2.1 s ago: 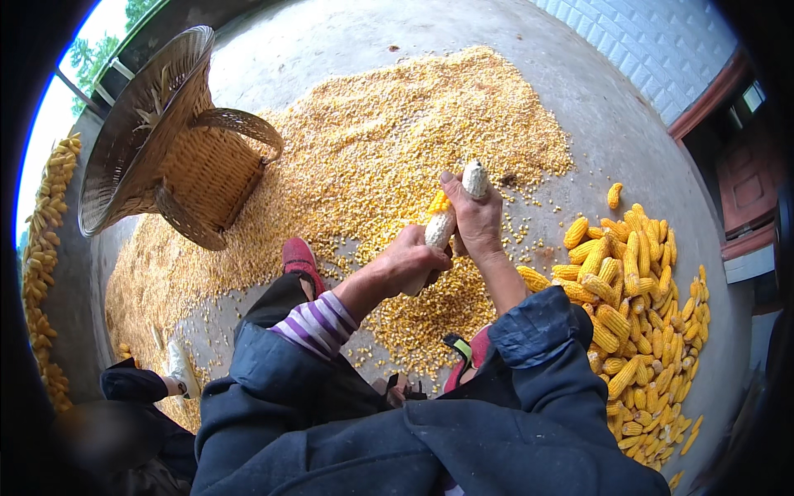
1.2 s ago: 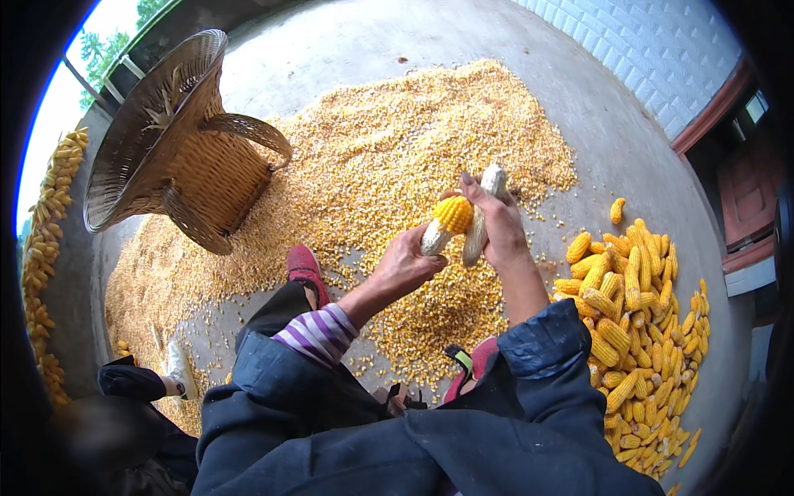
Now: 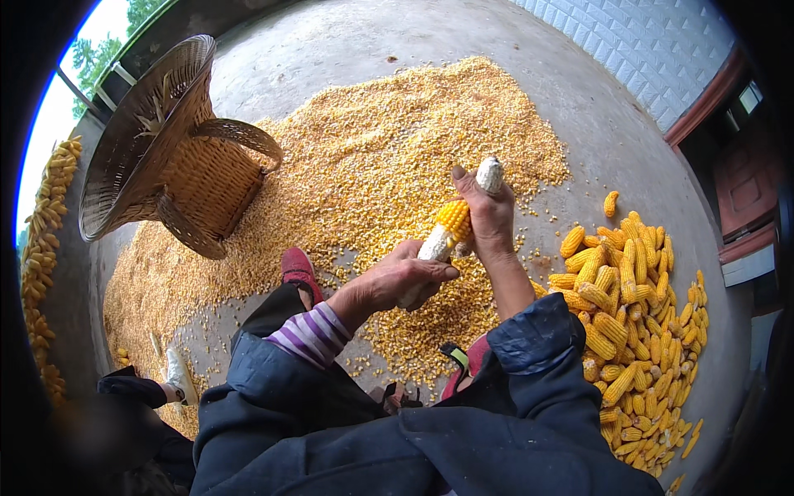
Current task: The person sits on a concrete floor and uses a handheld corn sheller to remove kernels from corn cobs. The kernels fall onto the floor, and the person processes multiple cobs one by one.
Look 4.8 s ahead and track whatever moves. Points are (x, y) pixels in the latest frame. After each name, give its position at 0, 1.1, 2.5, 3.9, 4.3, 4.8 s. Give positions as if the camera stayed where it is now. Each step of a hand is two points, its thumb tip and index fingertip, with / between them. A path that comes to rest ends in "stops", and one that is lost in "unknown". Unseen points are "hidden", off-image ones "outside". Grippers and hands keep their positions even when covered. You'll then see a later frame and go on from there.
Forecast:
partly shelled corn cob: (437, 246) (432, 247) (431, 238) (431, 243) (422, 226) (432, 240)
bare white corn cob: (483, 198) (479, 200) (477, 201) (472, 207) (457, 216) (476, 203)
left hand: (458, 268)/(445, 272) (452, 264)/(445, 268) (444, 262)/(439, 257) (436, 271)/(428, 268) (409, 242)/(404, 233) (441, 265)/(433, 262)
right hand: (456, 173)/(460, 182) (448, 173)/(452, 182) (459, 169)/(458, 172) (442, 187)/(447, 193) (433, 183)/(436, 187) (450, 176)/(457, 181)

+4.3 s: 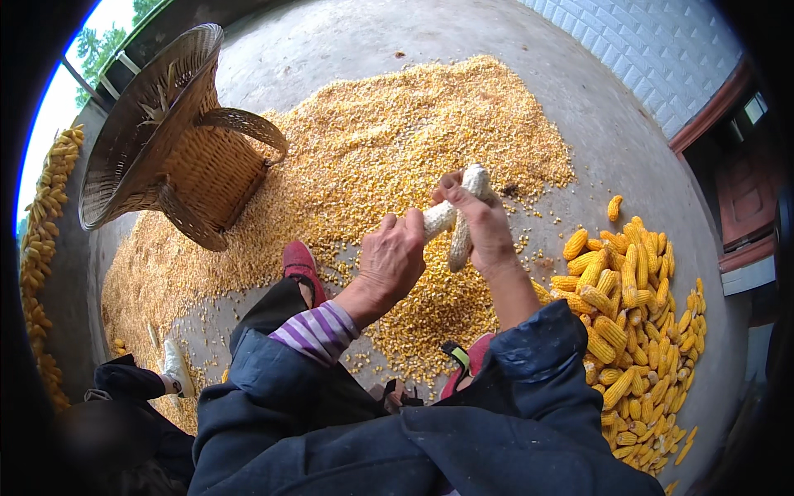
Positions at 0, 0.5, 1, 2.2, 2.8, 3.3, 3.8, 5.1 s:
partly shelled corn cob: (431, 223) (442, 238) (438, 239) (427, 238) (443, 242) (433, 243) (437, 259) (327, 249)
bare white corn cob: (468, 215) (487, 202) (476, 204) (472, 203) (490, 198) (472, 209) (486, 218) (496, 263)
left hand: (417, 240)/(413, 229) (449, 264)/(441, 260) (458, 262)/(453, 257) (447, 262)/(438, 262) (453, 277)/(445, 270) (431, 265)/(431, 252) (456, 287)/(450, 277) (325, 244)/(339, 243)
right hand: (445, 180)/(447, 185) (462, 174)/(468, 180) (448, 180)/(455, 185) (434, 197)/(438, 178) (467, 172)/(470, 179) (443, 192)/(453, 197) (450, 215)/(452, 207) (469, 236)/(475, 236)

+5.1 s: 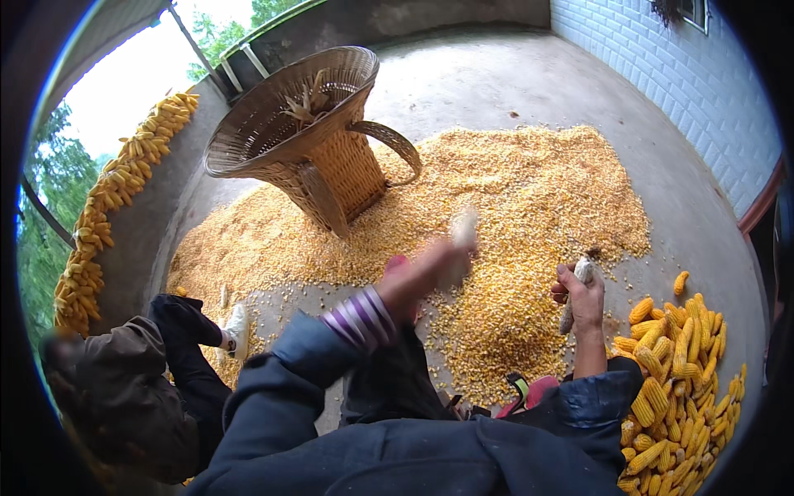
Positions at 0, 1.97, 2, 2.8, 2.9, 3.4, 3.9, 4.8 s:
bare white corn cob: (576, 293) (577, 378) (583, 375) (606, 230) (604, 217) (571, 235) (568, 250) (575, 246)
full yellow corn ear: hidden (605, 374) (606, 372) (540, 234) (535, 234) (528, 255) (530, 268) (523, 271)
left hand: (462, 239)/(467, 245) (533, 275)/(528, 275) (534, 275)/(529, 275) (547, 239)/(553, 228) (542, 243)/(548, 230) (541, 278)/(536, 267) (519, 283)/(517, 263) (532, 286)/(538, 285)
right hand: (560, 267)/(563, 269) (578, 384)/(586, 377) (581, 380)/(592, 373) (576, 227)/(582, 209) (581, 203)/(584, 193) (544, 233)/(544, 223) (555, 226)/(551, 227) (557, 241)/(552, 236)

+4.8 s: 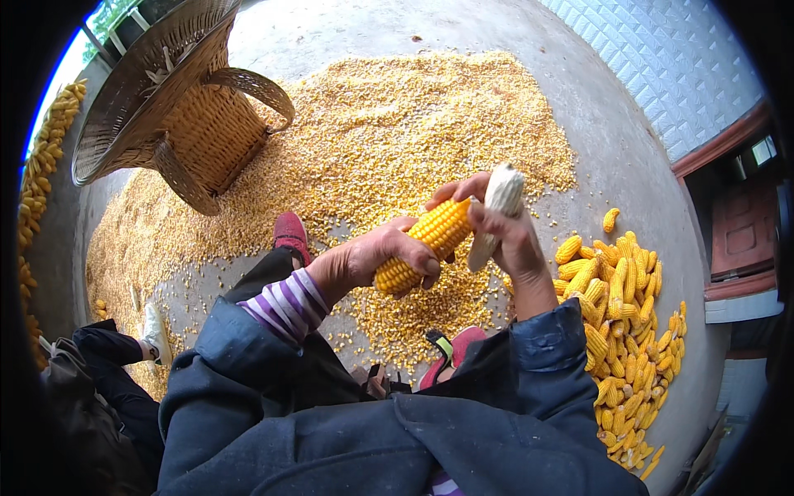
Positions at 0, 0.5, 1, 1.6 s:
bare white corn cob: (495, 215) (474, 236) (487, 225) (488, 220)
full yellow corn ear: (424, 244) (433, 259) (434, 257) (440, 240)
left hand: (437, 270)/(446, 258) (421, 275)/(413, 258) (452, 280)/(452, 269) (439, 262)/(434, 242)
right hand: (469, 209)/(462, 199) (455, 203)/(454, 216) (451, 220)/(449, 212) (461, 203)/(459, 184)

